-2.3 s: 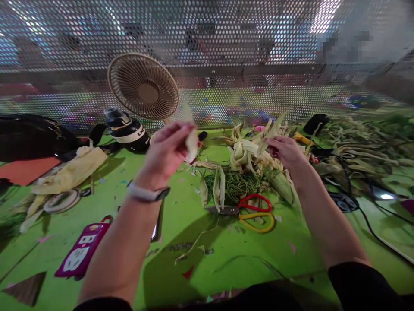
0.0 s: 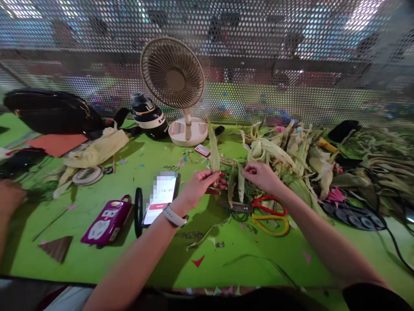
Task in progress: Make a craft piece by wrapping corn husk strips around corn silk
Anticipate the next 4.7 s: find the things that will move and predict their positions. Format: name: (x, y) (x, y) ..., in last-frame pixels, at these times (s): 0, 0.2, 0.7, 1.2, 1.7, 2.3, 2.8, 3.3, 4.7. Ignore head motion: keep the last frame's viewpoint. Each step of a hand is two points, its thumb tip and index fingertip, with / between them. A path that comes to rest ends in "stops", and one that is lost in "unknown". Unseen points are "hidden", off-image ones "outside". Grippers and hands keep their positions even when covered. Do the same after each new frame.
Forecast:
pale corn husk bunch: (214, 155) (217, 154) (234, 170) (235, 173) (205, 151) (210, 158) (218, 164) (230, 168) (206, 159)
pale corn husk strip: (241, 182) (250, 177) hidden hidden hidden hidden hidden hidden hidden
short corn husk strip: (231, 187) (231, 187) (231, 187) (231, 187) (231, 187) (230, 185) (231, 177) hidden hidden
left hand: (223, 174)/(225, 176) (225, 176)/(227, 177) (235, 186)/(236, 180) (233, 185)/(236, 182) (211, 171)/(213, 165) (213, 174)/(214, 170) (220, 181)/(221, 177) (226, 187)/(228, 181) (211, 175)/(211, 171)
right hand: (242, 173)/(246, 177) (248, 166)/(251, 169) (236, 169)/(241, 173) (234, 172)/(240, 176) (232, 179)/(238, 187) (228, 185)/(238, 195) (231, 181)/(238, 188) (227, 178)/(232, 185) (231, 174)/(234, 177)

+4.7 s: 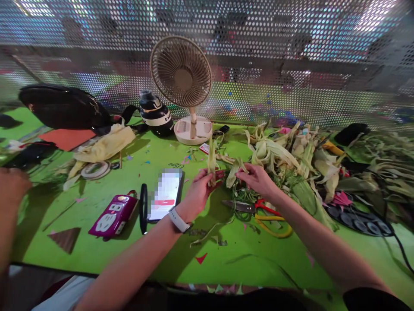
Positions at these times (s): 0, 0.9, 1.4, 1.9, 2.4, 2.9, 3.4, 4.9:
pale corn husk bunch: (212, 158) (237, 164) (238, 159) (239, 162) (238, 167) (235, 175) (233, 155) (228, 176)
left hand: (216, 174)/(216, 169) (239, 177)/(238, 172) (238, 174)/(238, 174) (234, 177)/(235, 173) (227, 176)/(234, 173) (228, 186)/(232, 189) (233, 159)/(233, 159) (224, 146)/(230, 155)
right hand: (235, 174)/(239, 177) (240, 173)/(240, 176) (240, 174)/(239, 175) (237, 172)/(238, 178) (244, 171)/(242, 164) (243, 183)/(243, 184) (241, 170)/(241, 174) (238, 176)/(235, 184)

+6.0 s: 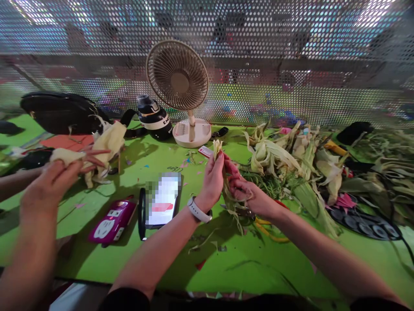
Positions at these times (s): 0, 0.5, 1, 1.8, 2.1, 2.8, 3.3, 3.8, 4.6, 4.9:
pale corn husk bunch: (224, 175) (220, 156) (222, 159) (201, 168) (201, 165) (206, 164) (208, 168) (209, 166) stops
left hand: (224, 152)/(227, 161) (226, 151)/(231, 159) (228, 154)/(234, 160) (188, 129)/(199, 139) (194, 133)/(206, 142) (199, 136)/(209, 145) (203, 139)/(212, 146) (208, 138)/(215, 145) (203, 138)/(213, 144) (210, 143)/(217, 147)
right hand: (228, 190)/(233, 196) (235, 183)/(230, 183) (225, 188)/(225, 191) (247, 165)/(242, 169) (212, 177)/(213, 186) (220, 180)/(217, 181) (217, 184)/(220, 185) (217, 187)/(220, 187) (221, 185)/(221, 186) (224, 180)/(223, 182)

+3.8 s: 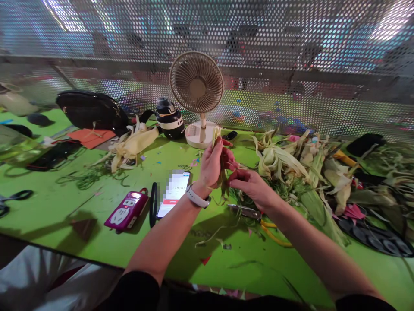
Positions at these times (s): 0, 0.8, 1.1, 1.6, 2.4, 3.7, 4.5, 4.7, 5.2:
left hand: (222, 138)/(228, 146) (217, 138)/(226, 144) (223, 143)/(229, 147) (221, 140)/(229, 146) (212, 138)/(220, 143) (219, 140)/(225, 148) (210, 146)/(214, 149) (211, 149)/(217, 151) (235, 172)/(236, 172)
right hand: (227, 184)/(229, 185) (230, 183)/(230, 185) (233, 179)/(232, 181) (226, 188)/(226, 193) (222, 189)/(224, 172) (230, 183)/(220, 189) (220, 186)/(221, 189) (222, 183)/(224, 187) (229, 174)/(231, 178)

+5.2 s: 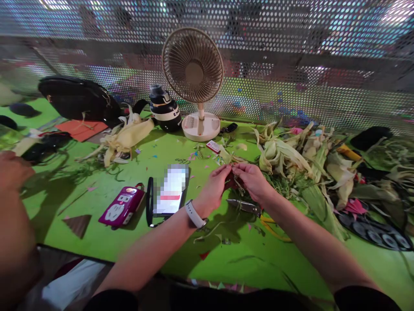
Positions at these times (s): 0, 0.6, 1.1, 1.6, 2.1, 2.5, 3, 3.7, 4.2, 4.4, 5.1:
pale corn husk bunch: (226, 159) (227, 155) (234, 166) (222, 157) (224, 159) (225, 158) (226, 159) (229, 163) (229, 162) (231, 166) (232, 169)
thin green strand: hidden hidden hidden hidden hidden hidden hidden hidden (241, 212) (235, 199) (232, 194)
left hand: (235, 166)/(235, 167) (227, 164)/(228, 172) (236, 177)/(237, 182) (214, 168)/(216, 169) (216, 169)/(218, 169) (216, 169)/(218, 169) (218, 171)/(220, 171) (222, 176)/(225, 177) (220, 175)/(223, 176) (225, 180)/(226, 182) (224, 189)/(223, 193)
right hand: (228, 169)/(231, 172) (234, 161)/(234, 170) (230, 166)/(237, 176) (228, 187)/(237, 187) (230, 184)/(237, 188) (247, 201)/(241, 201) (241, 211)/(240, 211) (245, 215)/(242, 207) (243, 212)/(248, 212) (242, 203)/(247, 203) (282, 222)/(275, 209)

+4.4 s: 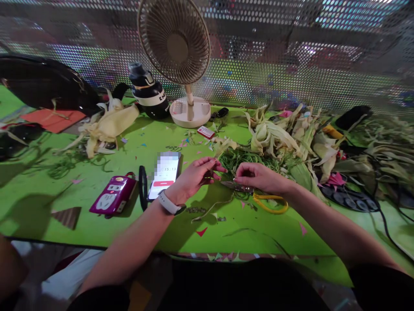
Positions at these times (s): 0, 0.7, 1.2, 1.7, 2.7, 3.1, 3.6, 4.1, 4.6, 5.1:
pale corn husk bunch: (222, 149) (223, 152) (216, 150) (207, 143) (218, 142) (247, 135) (242, 151) (245, 146) (242, 150) (228, 144)
red and yellow scissors: (257, 193) (256, 191) (265, 187) (275, 201) (256, 188) stops
thin green strand: (228, 180) (225, 176) (222, 175) hidden hidden hidden hidden hidden hidden (231, 165)
left hand: (217, 163)/(218, 165) (217, 171)/(216, 175) (209, 165)/(209, 169) (197, 152)/(198, 155) (207, 156)/(208, 160) (237, 148)/(239, 156) (238, 164)/(236, 171) (240, 161)/(237, 164) (238, 164)/(236, 167) (224, 153)/(225, 155)
right hand: (235, 182)/(239, 183) (272, 199)/(265, 188) (273, 198)/(276, 194) (284, 195)/(275, 222) (257, 195)/(264, 196) (250, 149)/(242, 169) (245, 140)/(252, 148) (232, 153)/(243, 163) (233, 151)/(236, 160) (236, 164)/(239, 169)

